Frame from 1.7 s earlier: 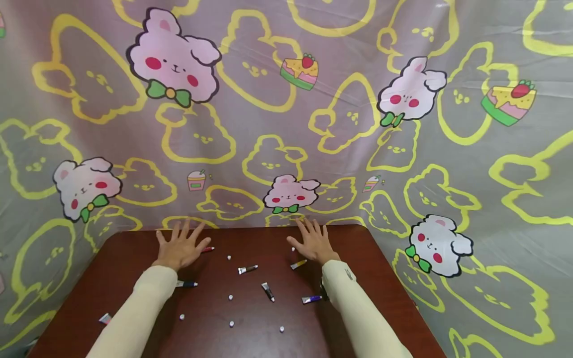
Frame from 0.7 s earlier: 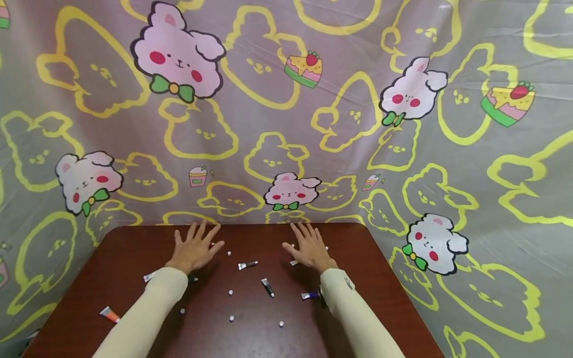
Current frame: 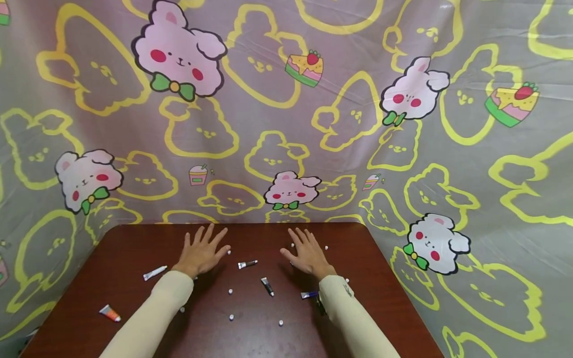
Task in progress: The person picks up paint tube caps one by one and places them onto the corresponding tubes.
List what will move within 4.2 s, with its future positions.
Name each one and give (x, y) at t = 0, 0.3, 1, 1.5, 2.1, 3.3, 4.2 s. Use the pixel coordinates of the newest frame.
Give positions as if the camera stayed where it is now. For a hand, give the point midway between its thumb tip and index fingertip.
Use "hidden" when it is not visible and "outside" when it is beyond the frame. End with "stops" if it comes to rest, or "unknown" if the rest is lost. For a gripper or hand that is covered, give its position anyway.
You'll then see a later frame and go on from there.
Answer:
left hand: (226, 238) (230, 239) (236, 242) (241, 243) (244, 250) (245, 263) (244, 265)
right hand: (285, 240) (285, 243) (279, 249) (274, 256) (268, 264) (269, 288) (272, 314)

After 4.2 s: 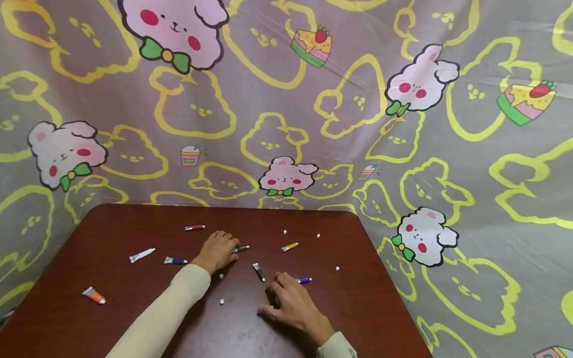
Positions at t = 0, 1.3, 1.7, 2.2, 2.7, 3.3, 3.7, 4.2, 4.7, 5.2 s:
brown paint tube: (240, 249) (243, 248) (243, 248) (243, 245) (242, 246) (242, 248) (241, 252) (241, 257) (242, 261) (242, 266)
small white tube cap: (272, 309) (272, 309) hidden hidden hidden hidden hidden hidden (271, 284) (267, 280)
left hand: (236, 253) (239, 248) (238, 248) (237, 246) (235, 248) (236, 249) (236, 253) (236, 259) (236, 263) (237, 268)
right hand: (264, 302) (268, 310) (269, 310) (268, 305) (266, 300) (266, 297) (267, 296) (269, 290) (268, 285) (264, 283)

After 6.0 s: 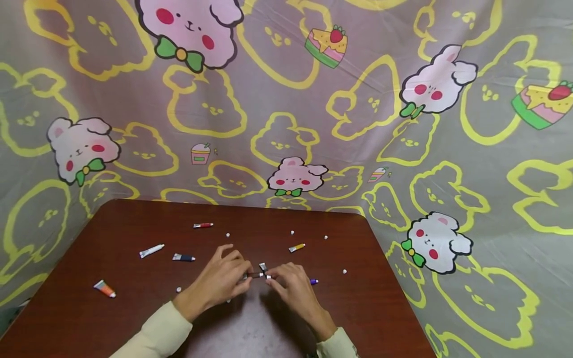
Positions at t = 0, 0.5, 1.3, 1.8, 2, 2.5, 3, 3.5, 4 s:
brown paint tube: (253, 275) (252, 278) (253, 278) (254, 280) (254, 280) (255, 279) (254, 279) (250, 274) (232, 259)
left hand: (250, 277) (249, 280) (251, 280) (253, 281) (254, 281) (254, 280) (254, 280) (249, 277) (231, 261)
right hand: (266, 280) (260, 280) (259, 280) (261, 282) (261, 282) (262, 281) (260, 279) (258, 291) (252, 296)

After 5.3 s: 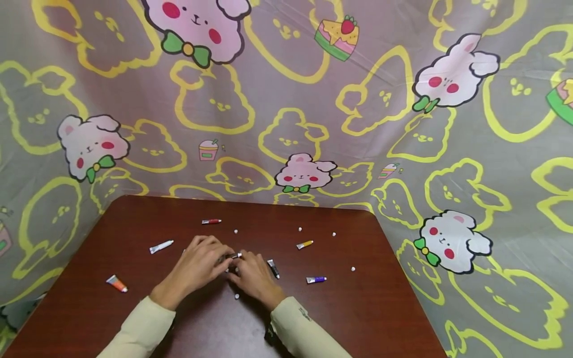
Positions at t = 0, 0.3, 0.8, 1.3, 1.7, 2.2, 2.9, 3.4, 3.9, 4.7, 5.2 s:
brown paint tube: (234, 257) (234, 256) (234, 257) (241, 261) (244, 262) (249, 267) stops
small white tube cap: hidden hidden hidden hidden (252, 263) (258, 267) (257, 269) (258, 269) stops
left hand: (231, 258) (232, 258) (231, 259) (238, 262) (243, 265) (248, 269) (248, 271) (249, 271) (251, 272) stops
right hand: (226, 272) (224, 271) (229, 268) (246, 267) (252, 269) (255, 272) (254, 269) (255, 270) (258, 271) (263, 268) (260, 265)

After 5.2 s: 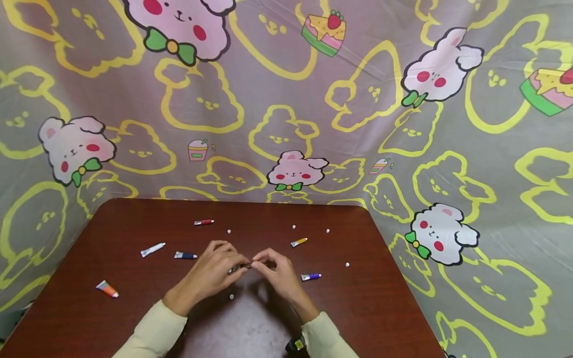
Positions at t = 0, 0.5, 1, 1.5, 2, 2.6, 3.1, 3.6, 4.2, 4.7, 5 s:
brown paint tube: (245, 266) (246, 266) (249, 267) (249, 266) (248, 267) (249, 267) (250, 269) (251, 269) (253, 271) (259, 280) (261, 285)
small white tube cap: (255, 266) (255, 265) (258, 266) (258, 266) (256, 267) (257, 267) (258, 269) (260, 268) (262, 271) (267, 280) (269, 286)
left hand: (246, 268) (246, 268) (249, 269) (248, 268) (249, 269) (247, 269) (248, 271) (250, 270) (253, 273) (258, 282) (261, 287)
right hand: (253, 264) (253, 266) (257, 266) (255, 268) (256, 268) (257, 269) (257, 269) (258, 270) (261, 273) (274, 274) (280, 273)

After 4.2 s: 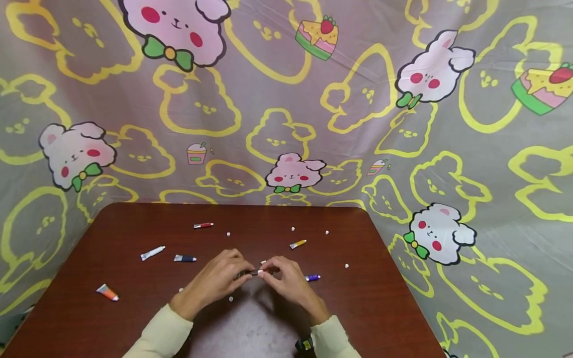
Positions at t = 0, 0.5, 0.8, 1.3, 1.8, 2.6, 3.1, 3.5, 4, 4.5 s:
brown paint tube: (252, 272) (257, 281) (260, 286) (264, 300) (267, 307) stops
small white tube cap: (261, 272) (265, 281) (268, 287) (272, 301) (274, 308) stops
left hand: (252, 274) (256, 283) (260, 288) (264, 302) (266, 307) (266, 308) (266, 303) (265, 298) (264, 292) (266, 281)
right hand: (259, 274) (272, 275) (279, 274) (288, 275) (297, 274) (306, 274) (315, 274) (323, 271) (331, 269) (338, 268)

